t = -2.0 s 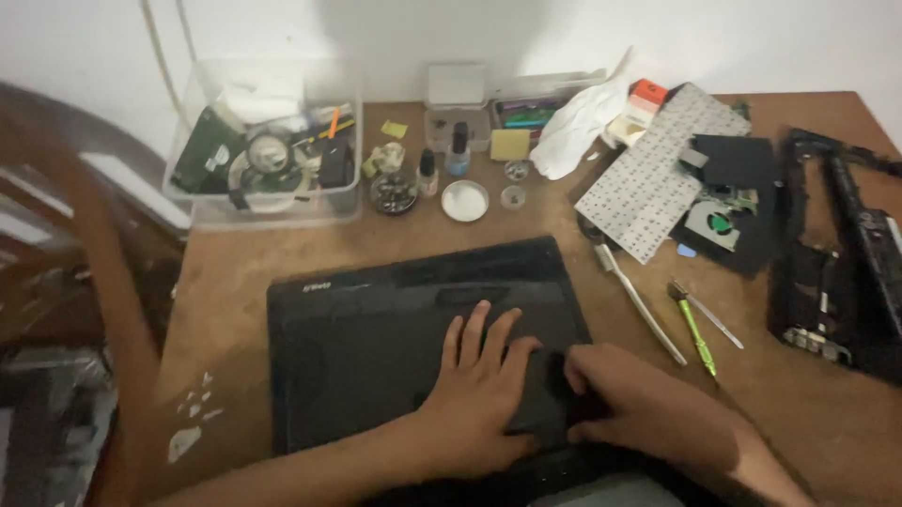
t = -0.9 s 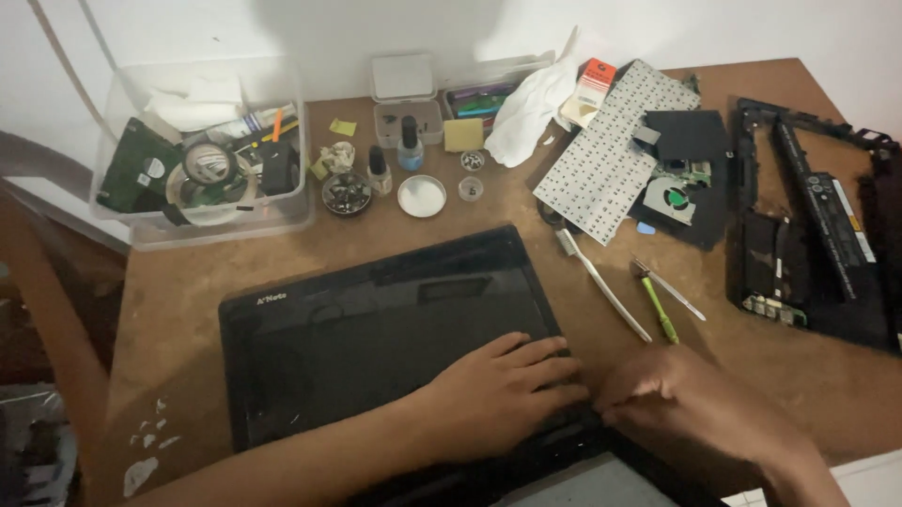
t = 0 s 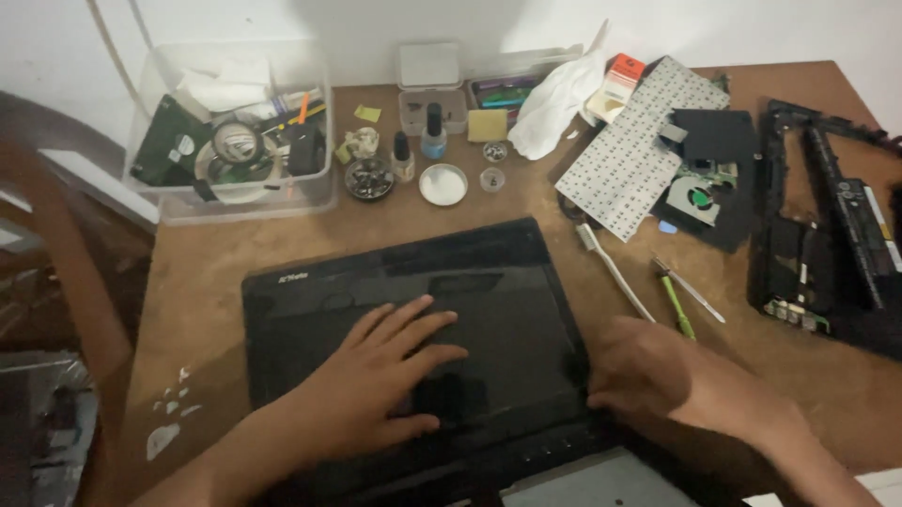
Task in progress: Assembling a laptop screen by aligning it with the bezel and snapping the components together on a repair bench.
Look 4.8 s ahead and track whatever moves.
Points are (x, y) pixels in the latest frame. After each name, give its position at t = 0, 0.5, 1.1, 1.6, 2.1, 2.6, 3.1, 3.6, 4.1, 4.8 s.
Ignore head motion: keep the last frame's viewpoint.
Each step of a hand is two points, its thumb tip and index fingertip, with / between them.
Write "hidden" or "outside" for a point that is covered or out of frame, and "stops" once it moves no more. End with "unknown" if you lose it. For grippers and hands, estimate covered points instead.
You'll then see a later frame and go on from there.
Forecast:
left hand: (435, 429)/(464, 356) (432, 462)/(439, 360) (442, 459)/(439, 356) (442, 458)/(439, 354) (442, 456)/(440, 358) (442, 432)/(435, 341) (430, 373)/(426, 322) (422, 369)/(419, 317) (417, 366)/(416, 316) (314, 316)/(251, 275)
right hand: (585, 401)/(596, 405) (525, 428)/(526, 401) (522, 442)/(519, 407) (498, 415)/(501, 409) (488, 427)/(492, 425) (530, 271)/(524, 296) (510, 277)/(506, 299) (525, 193)/(494, 183) (458, 180)/(470, 155) (507, 262)/(492, 221)

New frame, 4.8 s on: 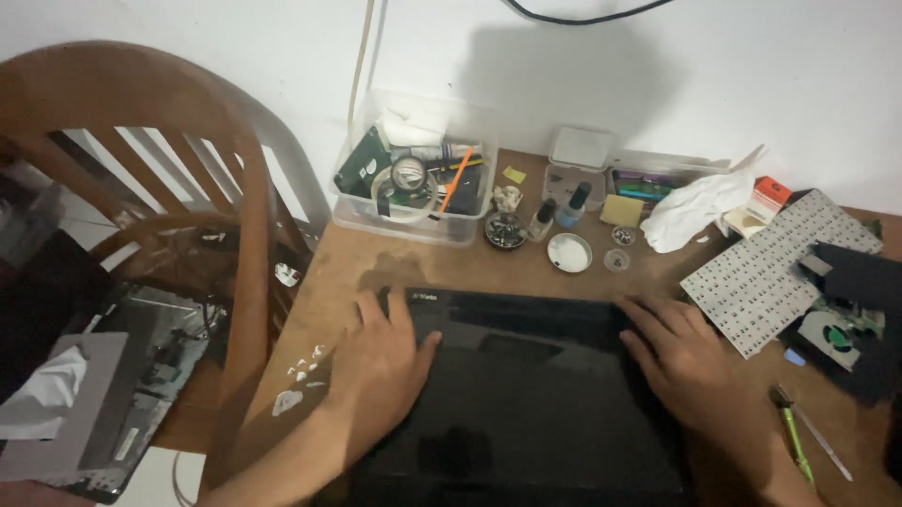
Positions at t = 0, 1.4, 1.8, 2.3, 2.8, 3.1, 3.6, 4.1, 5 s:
left hand: (435, 335)/(395, 284) (501, 493)/(521, 359) (431, 480)/(487, 363) (431, 478)/(485, 362) (373, 457)/(400, 321) (373, 460)/(402, 322) (370, 420)/(339, 427) (386, 414)/(356, 412) (431, 279)/(422, 267)
right hand: (624, 338)/(617, 297) (539, 494)/(531, 432) (541, 499)/(515, 470) (526, 505)/(478, 485) (488, 498)/(425, 464) (458, 481)/(392, 454) (440, 422)/(388, 382) (441, 379)/(394, 360) (440, 289)/(437, 267)

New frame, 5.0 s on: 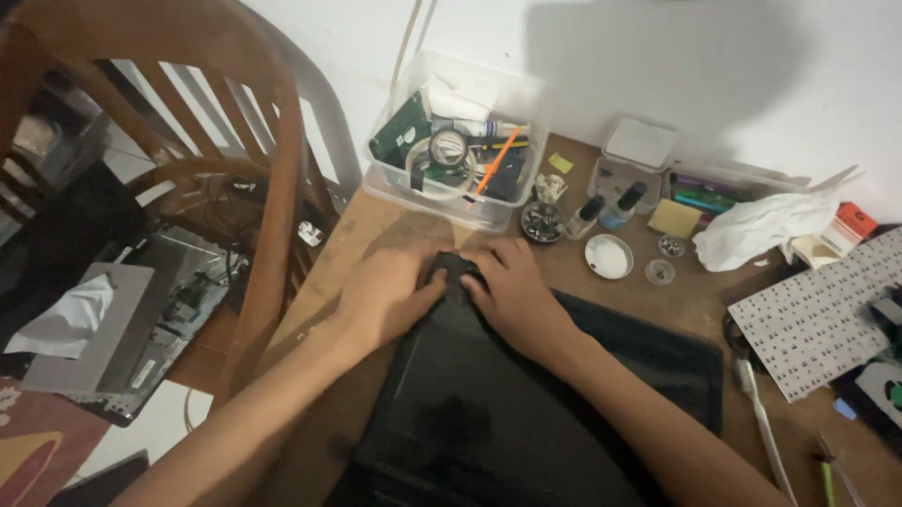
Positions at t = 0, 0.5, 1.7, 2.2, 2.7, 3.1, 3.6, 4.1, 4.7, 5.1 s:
left hand: (456, 269)/(448, 254) (450, 273)/(444, 251) (455, 254)/(431, 249) (452, 257)/(431, 252) (455, 258)/(430, 253) (454, 261)/(430, 259) (442, 255)/(433, 262) (457, 266)/(457, 254) (465, 258)/(457, 252) (459, 256)/(460, 251)
right hand: (463, 279)/(463, 255) (461, 272)/(466, 258) (464, 272)/(465, 255) (462, 270)/(473, 266) (464, 271)/(470, 267) (465, 272)/(472, 270) (466, 271)/(470, 271) (472, 271)/(465, 265) (485, 283)/(505, 273) (488, 288)/(504, 268)

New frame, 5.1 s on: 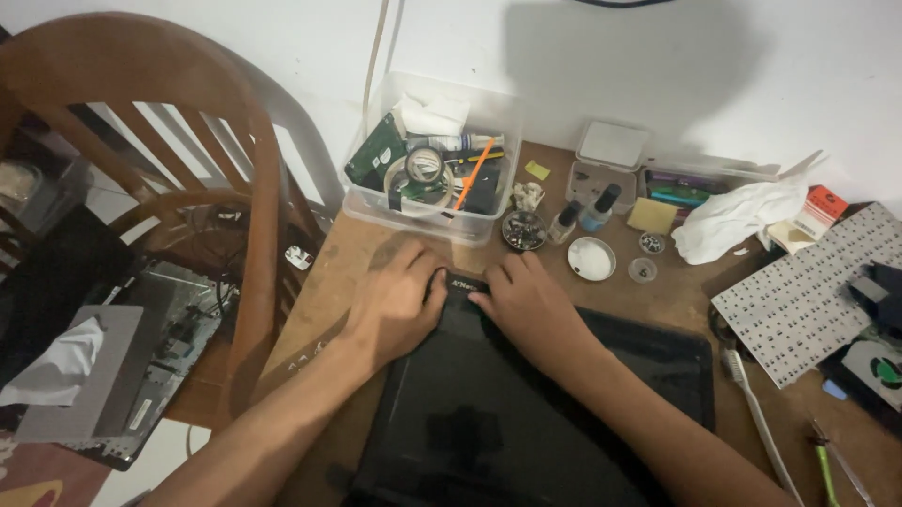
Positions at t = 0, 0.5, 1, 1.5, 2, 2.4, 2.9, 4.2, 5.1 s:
left hand: (444, 273)/(445, 268) (446, 275)/(442, 270) (447, 277)/(444, 275) (474, 296)/(475, 284) (546, 308)/(542, 296) (545, 308)/(542, 295) (546, 310)/(542, 296) (545, 309)/(540, 301) (552, 318)/(547, 302)
right hand: (476, 301)/(490, 280) (475, 297)/(487, 277) (483, 304)/(486, 295) (571, 322)/(568, 299) (590, 322)/(595, 306) (593, 321)/(596, 302) (591, 323)/(593, 305) (603, 325)/(611, 311) (603, 415)/(610, 353)

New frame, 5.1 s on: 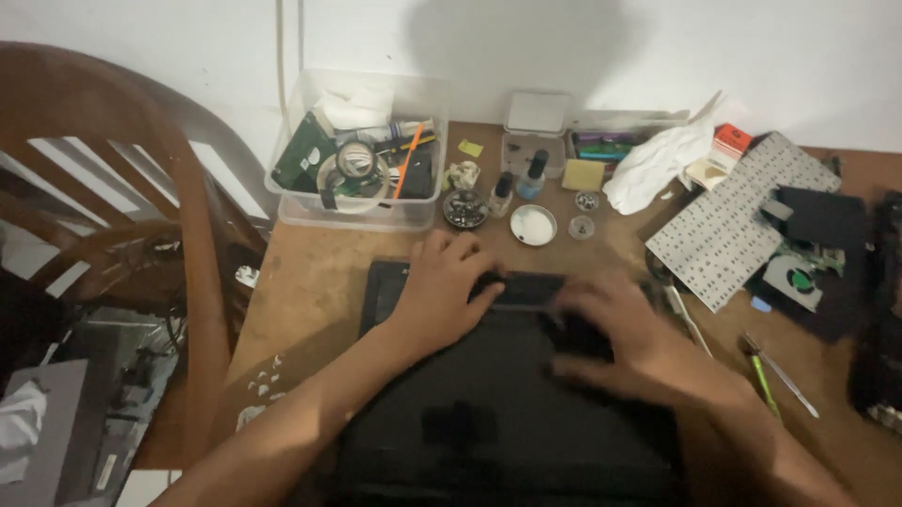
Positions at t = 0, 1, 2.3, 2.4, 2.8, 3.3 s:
left hand: (498, 288)/(491, 274) (473, 491)/(481, 472) (492, 489)/(488, 468) (491, 491)/(488, 469) (495, 491)/(487, 469) (434, 471)/(460, 478)
right hand: (556, 369)/(553, 309) (587, 490)/(579, 478) (580, 488)/(579, 480) (579, 491)/(579, 480) (576, 495)/(580, 482) outside/(661, 493)

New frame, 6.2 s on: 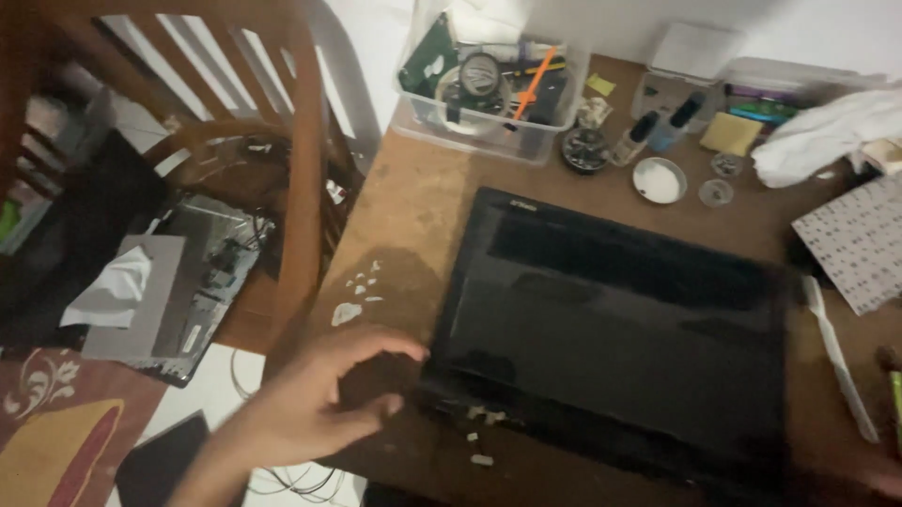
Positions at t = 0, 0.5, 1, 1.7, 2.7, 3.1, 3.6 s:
black laptop screen assembly with bezel: (613, 338) (609, 345) (610, 335) (612, 319) (633, 314) (635, 320) (615, 313)
left hand: (401, 403)/(425, 359) (435, 377)/(416, 371) (453, 302)/(435, 315) (477, 214)/(465, 241) (472, 177)/(485, 199) (473, 175)/(477, 219) (475, 175)/(483, 212)

